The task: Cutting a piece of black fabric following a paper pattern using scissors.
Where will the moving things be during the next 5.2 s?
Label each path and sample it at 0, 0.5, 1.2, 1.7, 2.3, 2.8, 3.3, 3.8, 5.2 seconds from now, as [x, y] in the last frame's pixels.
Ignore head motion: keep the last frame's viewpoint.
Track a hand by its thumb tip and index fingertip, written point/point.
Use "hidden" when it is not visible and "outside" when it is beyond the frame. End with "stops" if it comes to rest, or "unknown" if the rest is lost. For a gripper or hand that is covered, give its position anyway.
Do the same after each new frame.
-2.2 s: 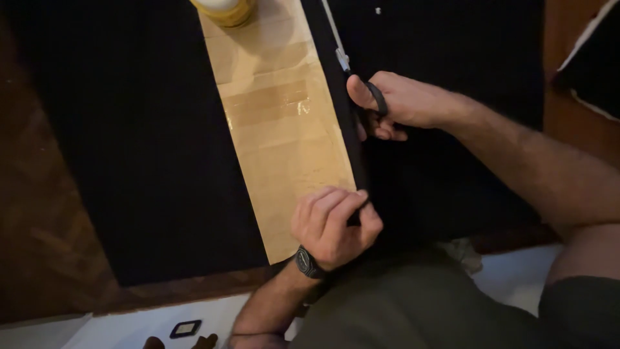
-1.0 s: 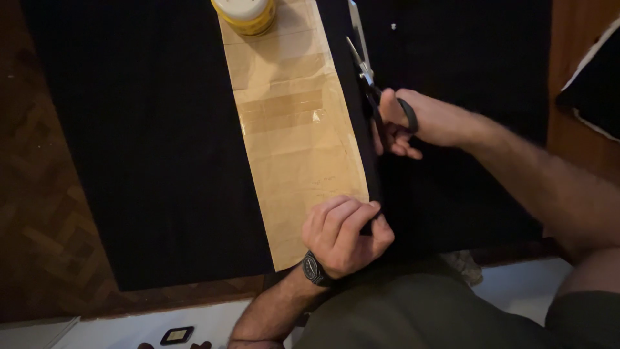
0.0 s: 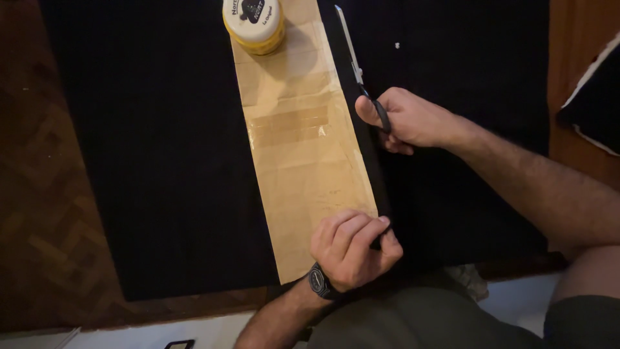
black-handled scissors: [361, 85] [355, 77] [354, 71] [352, 65] [351, 60] [351, 62] [348, 59] [339, 56] [365, 53]
left hand: [381, 224]/[381, 218] [381, 225]/[380, 218] [380, 226]/[379, 220] [382, 229]/[381, 222] [383, 228]/[382, 222] [383, 220]/[381, 209] [403, 232]/[398, 196] [414, 240]/[403, 183] [342, 111]/[337, 63]
right hand: [362, 105]/[394, 144] [356, 94]/[387, 136] [350, 89]/[386, 129] [348, 79]/[384, 123] [345, 74]/[383, 118] [347, 72]/[369, 126] [339, 77]/[368, 127] [331, 70]/[358, 120] [355, 74]/[376, 121]

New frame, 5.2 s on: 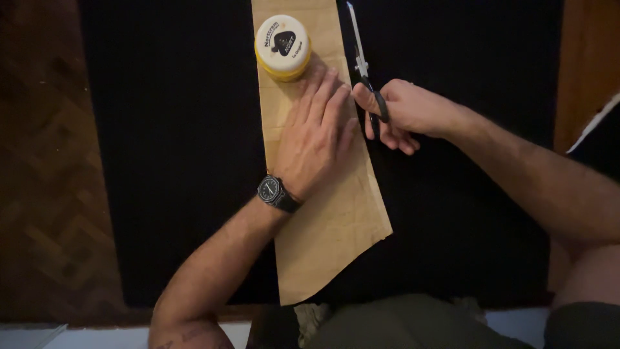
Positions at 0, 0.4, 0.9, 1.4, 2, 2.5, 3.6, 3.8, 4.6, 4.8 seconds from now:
black-handled scissors: [365, 78] [362, 74] [363, 67] [363, 62] [361, 53] [359, 46] [358, 35] [359, 45] [358, 27] [360, 25]
right hand: [356, 91]/[379, 137] [357, 93]/[379, 136] [361, 77]/[379, 128] [361, 75]/[379, 122] [358, 62]/[378, 115] [358, 53]/[376, 110] [359, 44]/[375, 98] [357, 65]/[363, 105] [353, 44]/[372, 86] [350, 41]/[372, 82]

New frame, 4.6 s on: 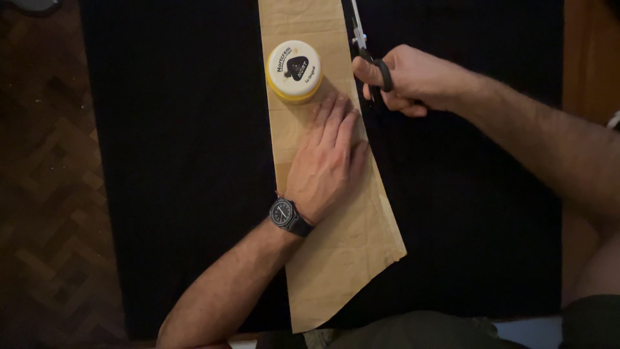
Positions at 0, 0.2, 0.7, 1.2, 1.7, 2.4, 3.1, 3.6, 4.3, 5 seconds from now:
black-handled scissors: [363, 48] [364, 46] [364, 54] [364, 46] [364, 42] [366, 43] [358, 33] [356, 34] [354, 28] [350, 24]
right hand: [360, 65]/[377, 103] [357, 62]/[377, 99] [363, 63]/[377, 108] [361, 55]/[376, 101] [361, 47]/[374, 98] [366, 52]/[382, 100] [354, 41]/[375, 86] [351, 43]/[370, 84] [350, 39]/[367, 77] [346, 33]/[367, 73]

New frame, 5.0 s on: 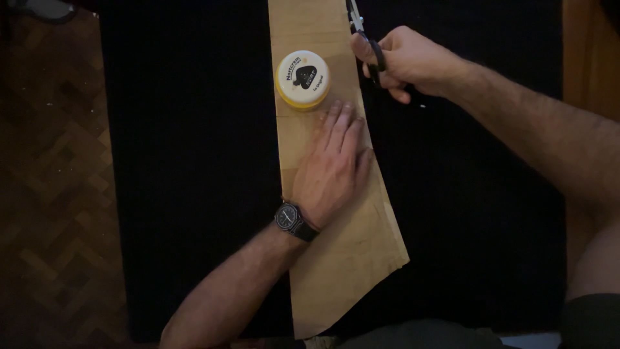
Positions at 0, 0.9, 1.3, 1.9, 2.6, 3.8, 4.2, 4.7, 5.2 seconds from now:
black-handled scissors: [361, 33] [413, 103] [401, 104] [379, 104] [363, 63] [361, 57] [358, 50] [358, 47] [361, 41]
left hand: [368, 151]/[358, 117] [370, 158]/[362, 127] [373, 174]/[364, 140] [374, 184]/[362, 146] [373, 187]/[362, 149] [375, 190]/[363, 151] stops
right hand: [357, 42]/[374, 81] [403, 129]/[410, 140] [388, 132]/[398, 146] [381, 117]/[389, 149] [363, 71]/[369, 111] [360, 68]/[370, 103] [359, 55]/[372, 97] [356, 56]/[370, 92] [356, 37]/[370, 80]

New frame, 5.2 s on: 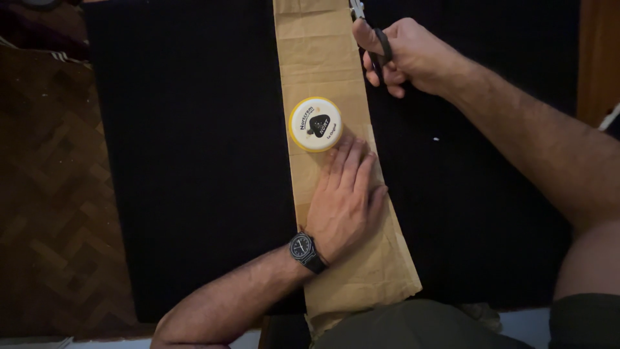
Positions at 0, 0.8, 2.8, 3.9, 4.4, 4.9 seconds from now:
black-handled scissors: [366, 29] [432, 20] outside [547, 90] [547, 90] hidden
brown paper pattern: [333, 167] [333, 167] [333, 167] [333, 167] [344, 148] [345, 191]
large black fabric: [341, 155] [341, 155] [341, 155] [420, 167] [389, 190] [394, 224]
left hand: [381, 191]/[369, 152] [380, 191]/[368, 151] [378, 168]/[359, 132] [320, 179]/[283, 150] [305, 139]/[270, 106] [343, 213]/[314, 180]
right hand: [360, 25]/[376, 68] [427, 29]/[402, 56] outside [411, 176]/[413, 116] [394, 149]/[403, 82] unknown

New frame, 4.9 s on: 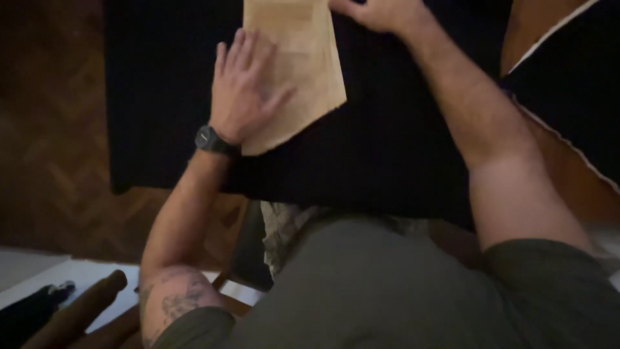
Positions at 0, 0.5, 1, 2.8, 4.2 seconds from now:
brown paper pattern: [294, 63] [293, 53] [305, 36] [323, 35] [298, 40]
large black fabric: [322, 71] [315, 100] stops
left hand: [286, 82]/[262, 40] [257, 68]/[234, 52] [265, 62]/[258, 72] [299, 91]/[276, 90] [270, 91]/[245, 61]

